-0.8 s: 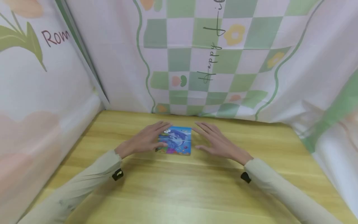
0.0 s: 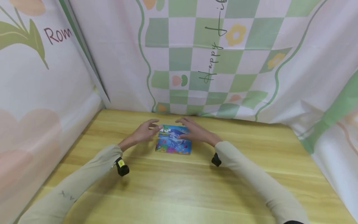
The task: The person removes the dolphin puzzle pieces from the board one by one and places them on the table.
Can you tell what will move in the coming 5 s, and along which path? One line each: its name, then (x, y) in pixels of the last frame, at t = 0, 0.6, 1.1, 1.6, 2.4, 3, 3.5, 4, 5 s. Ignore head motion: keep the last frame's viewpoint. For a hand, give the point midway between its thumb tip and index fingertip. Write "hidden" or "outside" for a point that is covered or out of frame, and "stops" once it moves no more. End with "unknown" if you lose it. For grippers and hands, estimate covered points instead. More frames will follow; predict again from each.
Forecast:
palm tree puzzle piece: (166, 130) (166, 130) (165, 128) (165, 129) (165, 129) (164, 129) (165, 128) (170, 128) (202, 131)
left hand: (168, 123) (165, 125) (168, 128) (168, 133) stops
right hand: (184, 130) (175, 129) (173, 132) (173, 132) (172, 132) (173, 128) (175, 125) (183, 125) (212, 128)

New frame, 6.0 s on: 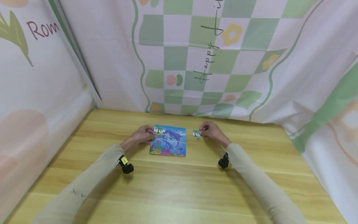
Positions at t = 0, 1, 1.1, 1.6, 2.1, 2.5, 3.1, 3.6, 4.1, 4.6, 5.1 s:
blue puzzle piece with dolphin's back: (171, 131) (171, 131) (171, 131) (171, 131) (171, 131) (171, 131) (169, 131) (169, 130) (171, 129) (176, 127) (189, 127)
right hand: (207, 132) (209, 128) (208, 127) (196, 126) (183, 129) (175, 133) (175, 133) (177, 131) (179, 128) (187, 125) (200, 125)

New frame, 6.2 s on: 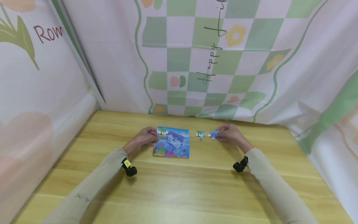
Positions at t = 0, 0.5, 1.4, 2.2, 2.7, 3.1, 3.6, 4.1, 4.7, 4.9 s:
right hand: (224, 133) (220, 134) (220, 132) (212, 129) (197, 132) (187, 135) (186, 137) (186, 137) (185, 135) (187, 133)

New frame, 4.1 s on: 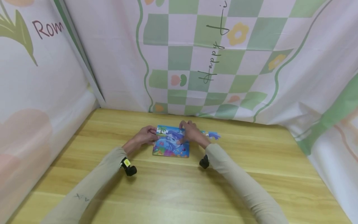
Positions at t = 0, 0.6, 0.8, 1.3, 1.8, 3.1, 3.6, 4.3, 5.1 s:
light blue corner puzzle piece: (182, 132) (182, 133) (181, 131) (182, 130) (183, 130) (224, 130) (227, 135) stops
right hand: (186, 136) (186, 134) (187, 132) (190, 130) (191, 129) (234, 129) (239, 134) (236, 134) (236, 136)

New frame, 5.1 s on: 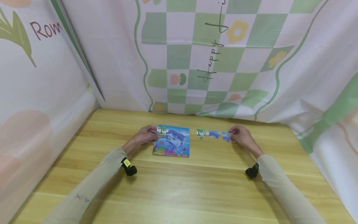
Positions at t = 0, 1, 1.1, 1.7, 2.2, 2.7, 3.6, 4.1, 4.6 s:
blue edge puzzle piece with red fish: (161, 141) (161, 141) (161, 141) (161, 141) (161, 141) (160, 139) (161, 138) (162, 137) (168, 138)
right hand: (236, 134) (225, 132) (217, 132) (179, 136) (169, 138) (169, 138) (172, 135) (173, 135) (178, 132)

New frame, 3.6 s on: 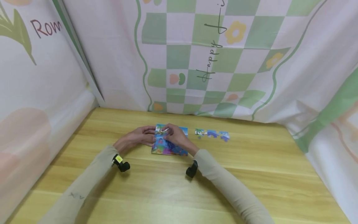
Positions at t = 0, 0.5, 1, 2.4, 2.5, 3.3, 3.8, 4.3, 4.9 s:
blue edge puzzle piece with red fish: (160, 137) (161, 136) (166, 137) (202, 144) stops
right hand: (170, 135) (172, 135) (176, 132) (213, 142) (212, 143) (211, 142) (212, 140) (204, 137) (187, 136)

